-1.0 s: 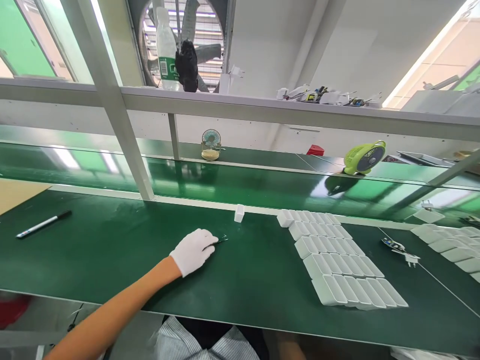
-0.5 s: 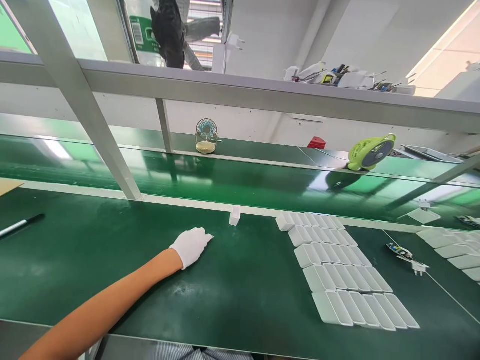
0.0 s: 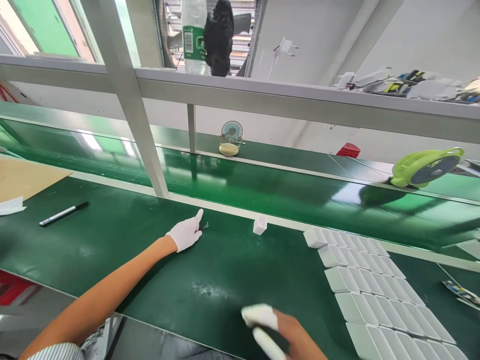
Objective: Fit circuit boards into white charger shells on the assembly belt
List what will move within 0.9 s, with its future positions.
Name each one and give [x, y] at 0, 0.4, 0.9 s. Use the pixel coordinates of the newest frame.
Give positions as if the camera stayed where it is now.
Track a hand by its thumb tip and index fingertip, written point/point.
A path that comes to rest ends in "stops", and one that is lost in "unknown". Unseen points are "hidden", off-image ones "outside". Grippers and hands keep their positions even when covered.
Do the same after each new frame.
black pen: [205, 227] [199, 231] [191, 231]
left hand: [198, 231]/[201, 210] [194, 234]/[198, 220] [188, 232]/[193, 219]
right hand: [254, 331]/[244, 311] [208, 218]/[207, 221] [218, 202]/[218, 194]

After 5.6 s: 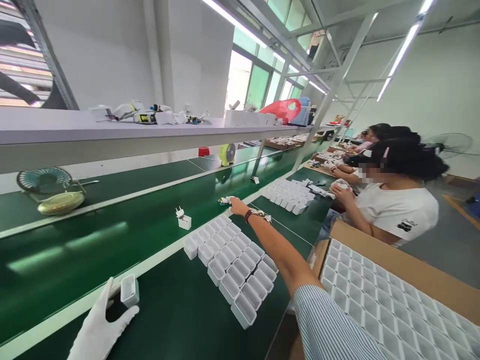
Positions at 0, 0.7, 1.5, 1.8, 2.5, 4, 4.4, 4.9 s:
white charger shell: [130, 290] [132, 284] outside outside outside outside outside outside
circuit board with white plug cap: hidden [186, 209] [123, 340] [107, 340] outside outside outside outside
left hand: [131, 298]/[109, 279] [136, 294]/[122, 268] outside/[49, 351] outside/[61, 357] outside/[82, 349] outside/[84, 353] outside/[89, 350] outside/[79, 349]

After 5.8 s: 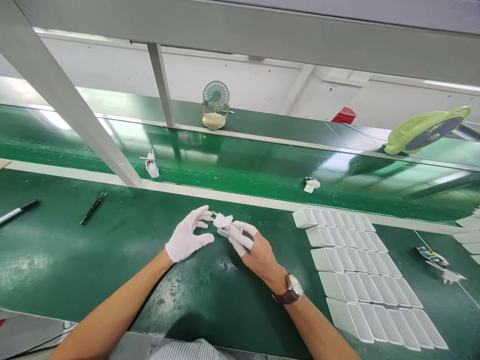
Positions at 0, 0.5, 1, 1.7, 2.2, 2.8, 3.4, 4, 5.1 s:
white charger shell: [231, 233] [229, 231] [231, 231] [219, 252] [242, 267] [188, 160] [90, 146] stops
circuit board with white plug cap: [222, 223] [219, 226] [220, 223] [208, 251] [232, 268] [182, 154] [79, 141] stops
white charger shell: [302, 218] [302, 218] [302, 218] [302, 218] [302, 218] [302, 218] [302, 218] [302, 218] [216, 222]
circuit board with white plug cap: [311, 184] [311, 184] [311, 184] [311, 184] [311, 184] [311, 184] [316, 209] [412, 330] [325, 279]
left hand: [213, 235]/[208, 206] [216, 233]/[218, 224] [219, 236]/[216, 216] [230, 246]/[226, 221] [222, 239]/[220, 229] [197, 170]/[187, 167] [246, 191]/[247, 190] [283, 214]/[287, 203] [218, 237]/[219, 205]
right hand: [234, 238]/[225, 228] [228, 242]/[223, 227] [229, 239]/[222, 226] [235, 231]/[222, 229] [228, 244]/[224, 228] [232, 247]/[223, 237] [257, 226]/[254, 217] [245, 236]/[256, 231] [257, 241]/[254, 224]

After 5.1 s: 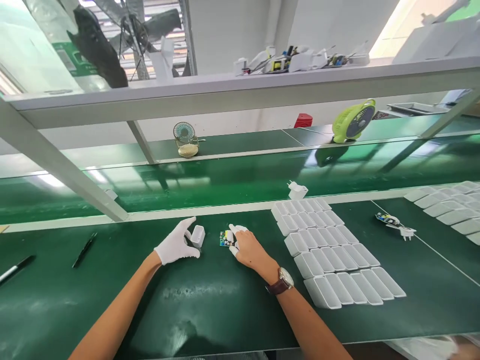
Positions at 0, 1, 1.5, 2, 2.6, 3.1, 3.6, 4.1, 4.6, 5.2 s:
white charger shell: [197, 236] [204, 246] [204, 246] [203, 246] [203, 245] [202, 245] [209, 242] stops
circuit board with white plug cap: [227, 239] [184, 225] [184, 227] [185, 227] [185, 227] [186, 229] [190, 241] [186, 234] [188, 235] [190, 238]
left hand: [197, 249]/[196, 219] [205, 250]/[208, 230] [206, 250]/[208, 232] [205, 251]/[207, 231] [205, 250]/[207, 231] [206, 251]/[207, 231] [206, 246]/[207, 237] [204, 248]/[201, 242] [202, 255]/[194, 218] [204, 250]/[204, 233]
right hand: [234, 244]/[229, 229] [218, 247]/[207, 231] [218, 248]/[207, 230] [217, 247]/[205, 230] [217, 248]/[205, 229] [216, 248]/[205, 229] [216, 242]/[208, 230] [210, 249]/[202, 242] [209, 244]/[198, 238] [211, 247]/[209, 240]

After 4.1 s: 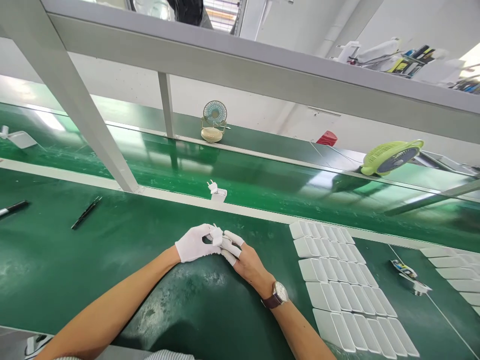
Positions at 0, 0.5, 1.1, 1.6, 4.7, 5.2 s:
white charger shell: [221, 240] [245, 229] [248, 219] [237, 211] hidden hidden
circuit board with white plug cap: [216, 235] [245, 222] [244, 217] [232, 210] hidden hidden
left hand: [220, 248]/[217, 241] [215, 254]/[214, 213] [219, 250]/[224, 233] [217, 253]/[221, 229] [243, 217]/[234, 200] [252, 238]/[246, 224]
right hand: [225, 250]/[217, 240] [226, 246]/[216, 236] [227, 248]/[226, 240] [228, 249]/[224, 236] [304, 251]/[310, 256] [417, 268]/[426, 268]

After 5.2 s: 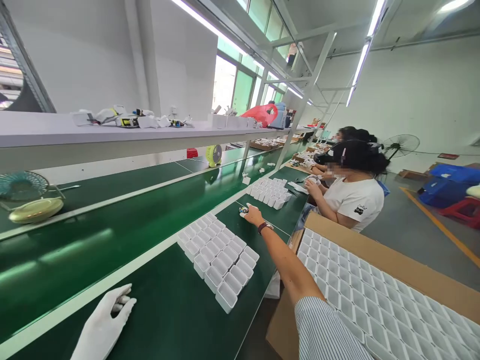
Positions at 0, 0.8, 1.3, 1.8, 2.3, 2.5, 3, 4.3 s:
circuit board with white plug cap: [244, 210] [195, 250] [186, 262] [186, 265] [180, 272] [207, 253] [263, 261] [125, 308]
white charger shell: [226, 297] [226, 297] [226, 297] [226, 297] [226, 297] [226, 297] [227, 296] [81, 345]
left hand: [136, 298]/[130, 285] [189, 256]/[197, 239] [178, 276]/[184, 247] [177, 285]/[180, 260] [173, 319]/[170, 258] [170, 319]/[171, 266] [233, 325]/[231, 309] outside/[65, 324]
right hand: [241, 210]/[243, 206] [202, 270]/[198, 226] [200, 290]/[188, 241] [194, 283]/[178, 252] [184, 293]/[178, 257] [209, 276]/[208, 237] [258, 284]/[262, 245] [125, 315]/[116, 290]

